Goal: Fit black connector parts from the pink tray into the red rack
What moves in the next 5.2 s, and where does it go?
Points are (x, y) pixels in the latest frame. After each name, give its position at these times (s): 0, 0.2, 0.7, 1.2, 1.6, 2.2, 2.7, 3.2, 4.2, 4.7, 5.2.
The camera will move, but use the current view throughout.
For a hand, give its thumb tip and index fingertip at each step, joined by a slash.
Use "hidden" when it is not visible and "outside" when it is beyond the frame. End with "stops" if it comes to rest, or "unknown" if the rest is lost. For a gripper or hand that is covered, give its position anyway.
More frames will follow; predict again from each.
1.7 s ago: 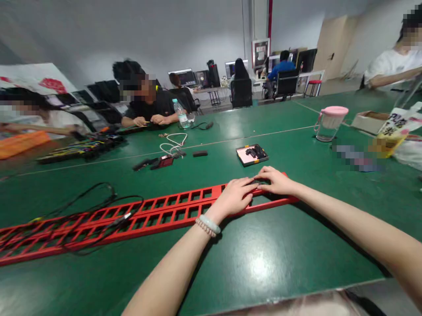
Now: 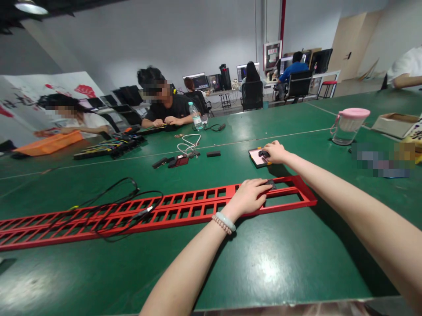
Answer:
black connector part: (264, 154) (263, 156) (262, 155) (266, 152) (278, 172) (279, 177) (276, 179) stops
right hand: (266, 159)/(262, 153) (262, 160)/(259, 156) (263, 160)/(262, 158) (264, 157)/(264, 150) (277, 179)/(272, 166) (278, 183)/(272, 171) (277, 185)/(270, 173) (278, 185)/(271, 175) (278, 186)/(272, 179) stops

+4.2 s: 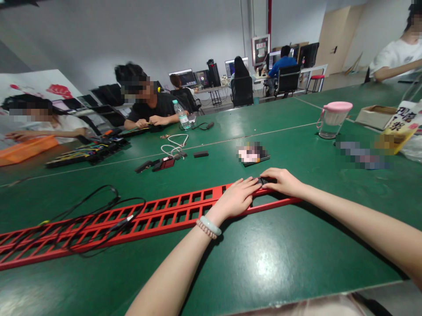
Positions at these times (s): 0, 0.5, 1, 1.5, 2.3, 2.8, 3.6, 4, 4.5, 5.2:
black connector part: hidden hidden hidden hidden hidden hidden hidden (248, 153) (247, 153) (256, 149)

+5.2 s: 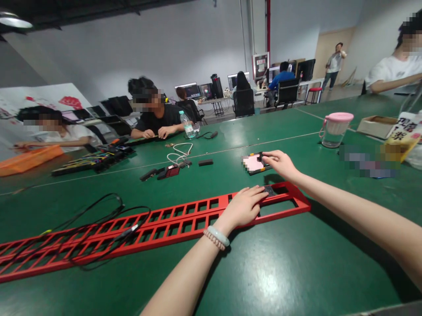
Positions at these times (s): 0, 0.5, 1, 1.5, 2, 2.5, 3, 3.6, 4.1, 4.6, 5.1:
black connector part: (263, 157) (276, 176) (276, 180) (275, 183) (273, 185) (272, 186) (272, 187) (273, 188) (274, 190) (274, 193) (277, 195)
right hand: (263, 158)/(262, 155) (272, 183)/(274, 173) (272, 187)/(269, 176) (272, 191)/(267, 179) (272, 192)/(266, 180) (273, 193)/(266, 182) (273, 194)/(265, 183) (273, 194)/(266, 185) (274, 195)/(271, 191) (275, 195)/(271, 191) (269, 175)/(269, 176)

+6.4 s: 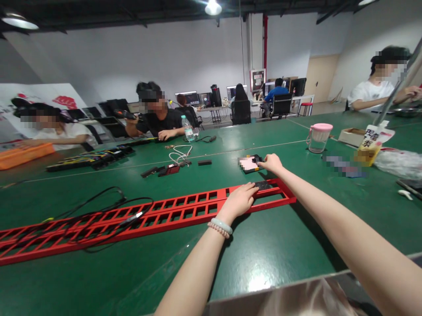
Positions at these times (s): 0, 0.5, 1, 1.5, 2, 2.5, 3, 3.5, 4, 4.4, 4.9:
black connector part: (259, 161) (257, 161) (257, 160) (257, 160) (265, 167) (269, 174) (275, 175) (273, 183) (273, 191) (272, 193) (271, 195)
left hand: (252, 197)/(260, 189) (252, 198)/(260, 190) (252, 198)/(260, 189) (253, 198)/(260, 189) (253, 198)/(260, 189) (253, 197)/(260, 189) (253, 197)/(259, 189) (253, 198)/(261, 187) (256, 198)/(262, 190) (267, 208)/(271, 196) (268, 208)/(272, 198)
right hand: (259, 163)/(264, 162) (254, 167)/(264, 161) (255, 167)/(264, 161) (255, 158)/(260, 159) (265, 162)/(261, 165) (269, 179)/(265, 170) (274, 181)/(273, 172) (274, 190)/(272, 180) (276, 199)/(271, 188) (276, 200)/(270, 191) (275, 202)/(270, 193)

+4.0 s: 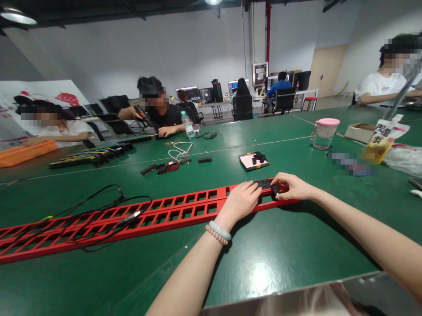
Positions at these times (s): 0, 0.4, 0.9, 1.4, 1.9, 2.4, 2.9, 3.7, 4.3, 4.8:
left hand: (257, 198)/(263, 190) (269, 208)/(273, 196) (270, 209)/(274, 197) (269, 208)/(272, 197) (268, 207)/(272, 197) (269, 207)/(272, 197) (268, 207)/(271, 197) (268, 208)/(271, 197) (266, 209)/(263, 190) unknown
right hand: (278, 198)/(273, 187) (278, 200)/(272, 191) (277, 202)/(272, 192) (278, 200)/(270, 193) (276, 199)/(269, 192) (276, 199)/(270, 193) (277, 199)/(269, 194) (276, 195)/(271, 195) (263, 162)/(265, 155) (261, 163)/(264, 159)

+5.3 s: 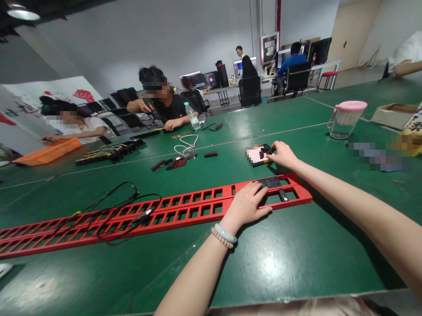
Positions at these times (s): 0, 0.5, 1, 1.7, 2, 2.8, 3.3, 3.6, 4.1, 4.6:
black connector part: (271, 151) (276, 182) (271, 195) (268, 197) (267, 197) (267, 197) (265, 197) (264, 199) (267, 200) (270, 200)
right hand: (267, 156)/(271, 149) (269, 189)/(267, 177) (270, 205)/(264, 190) (267, 205)/(261, 192) (267, 204)/(261, 193) (266, 204)/(262, 194) (267, 204)/(261, 194) (265, 206)/(260, 193) (261, 213)/(257, 196) (273, 210)/(275, 206)

